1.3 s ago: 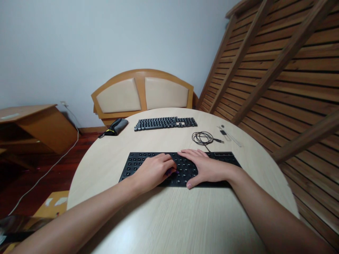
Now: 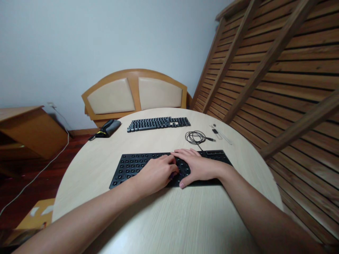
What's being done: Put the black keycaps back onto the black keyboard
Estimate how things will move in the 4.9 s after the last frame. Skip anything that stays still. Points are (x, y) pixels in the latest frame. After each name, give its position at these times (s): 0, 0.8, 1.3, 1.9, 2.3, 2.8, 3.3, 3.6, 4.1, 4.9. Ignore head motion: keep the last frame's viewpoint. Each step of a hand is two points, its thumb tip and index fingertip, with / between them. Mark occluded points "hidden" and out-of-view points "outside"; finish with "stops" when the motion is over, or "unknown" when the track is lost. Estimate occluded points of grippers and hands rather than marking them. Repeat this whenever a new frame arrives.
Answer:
purple cleaning cloth: (174, 174) (157, 174) (122, 174) (132, 174) (129, 175) (129, 177) (137, 175) (136, 177) (125, 178) (126, 195)
left hand: (173, 174)/(176, 175) (146, 175)/(157, 176) (109, 176)/(123, 175) (119, 176)/(130, 174) (123, 176)/(132, 176) (126, 173)/(133, 178) (133, 180)/(136, 180) (129, 178)/(135, 182) (113, 179)/(125, 180) (122, 195)/(132, 198)

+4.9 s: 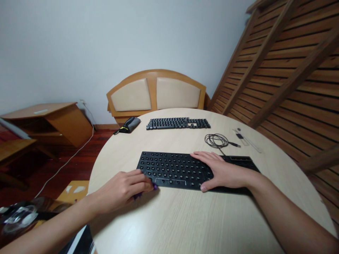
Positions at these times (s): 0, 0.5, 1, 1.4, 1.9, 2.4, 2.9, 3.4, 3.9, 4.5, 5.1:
purple cleaning cloth: (148, 189) (160, 162) (163, 164) (160, 160) (163, 162) (166, 163) (172, 167) (138, 165) (172, 156) (177, 162) (134, 160)
left hand: (145, 188)/(153, 192) (149, 165)/(160, 165) (157, 166)/(165, 168) (150, 162)/(160, 161) (160, 166)/(161, 166) (159, 162)/(168, 165) (163, 168)/(172, 169) (132, 164)/(140, 167) (166, 157)/(173, 157) (173, 162)/(177, 166) (131, 161)/(137, 164)

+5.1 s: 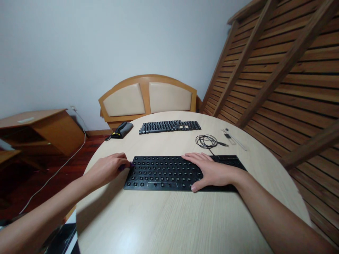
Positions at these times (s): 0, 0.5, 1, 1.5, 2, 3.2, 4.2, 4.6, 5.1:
purple cleaning cloth: (126, 166) (151, 153) (170, 162) (143, 161) (137, 156) (131, 162) (127, 182) (132, 182) (138, 188)
left hand: (123, 166)/(129, 169) (147, 155)/(153, 154) (160, 163)/(172, 163) (132, 163)/(144, 164) (128, 158)/(139, 157) (130, 162)/(135, 163) (119, 187)/(129, 184) (121, 189)/(131, 184) (126, 194)/(139, 189)

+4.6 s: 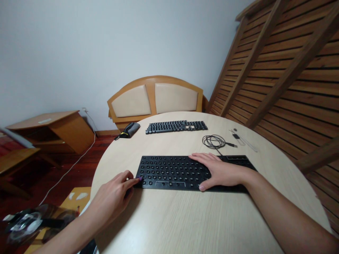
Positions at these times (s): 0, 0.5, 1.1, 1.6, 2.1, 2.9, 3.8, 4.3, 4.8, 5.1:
purple cleaning cloth: (140, 180) (146, 185) (164, 178) (165, 178) (163, 170) (170, 176) (183, 189) (153, 188) (133, 182) (143, 181)
left hand: (130, 186)/(139, 181) (135, 191)/(146, 187) (158, 180)/(165, 178) (163, 182)/(163, 185) (157, 170)/(163, 171) (166, 174)/(173, 177) (178, 193)/(184, 190) (146, 190)/(154, 190) (127, 181)/(134, 185) (134, 181)/(143, 183)

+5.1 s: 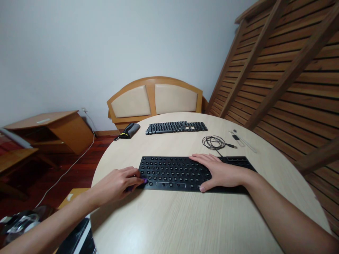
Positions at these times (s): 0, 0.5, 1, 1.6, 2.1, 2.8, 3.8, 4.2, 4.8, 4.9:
purple cleaning cloth: (143, 182) (141, 156) (139, 162) (152, 155) (183, 154) (195, 163) (197, 166) (192, 155) stops
left hand: (134, 182)/(144, 184) (137, 159)/(143, 158) (134, 168)/(141, 169) (149, 155)/(152, 156) (180, 156)/(186, 157) (184, 166)/(187, 155) (190, 156)/(188, 162) (185, 153)/(179, 147) (180, 156)/(182, 154) (181, 155)/(181, 156)
right hand: (201, 192)/(190, 158) (201, 192)/(189, 158) (202, 193)/(189, 158) (214, 143)/(209, 140) (207, 148)/(201, 145) (201, 167)/(191, 159) (197, 152)/(193, 148) (199, 149)/(201, 135) (197, 155)/(195, 153) (197, 155)/(194, 153)

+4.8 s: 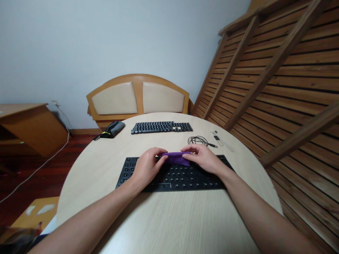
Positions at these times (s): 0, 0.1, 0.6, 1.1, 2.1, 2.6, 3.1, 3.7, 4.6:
purple cleaning cloth: (177, 157) (177, 157) (176, 159) (175, 157) (213, 131) (221, 134) (227, 136) stops
left hand: (166, 156)/(168, 154) (167, 155)/(167, 156) (170, 157)/(168, 157) (173, 157)/(169, 159) (180, 181)/(177, 162) (180, 181)/(178, 163) (180, 181)/(178, 163) (181, 179)/(177, 161) (136, 137)/(135, 135)
right hand: (182, 155)/(180, 153) (183, 155)/(180, 152) (178, 153)/(180, 146) (177, 156)/(175, 148) (214, 129)/(211, 128) unknown

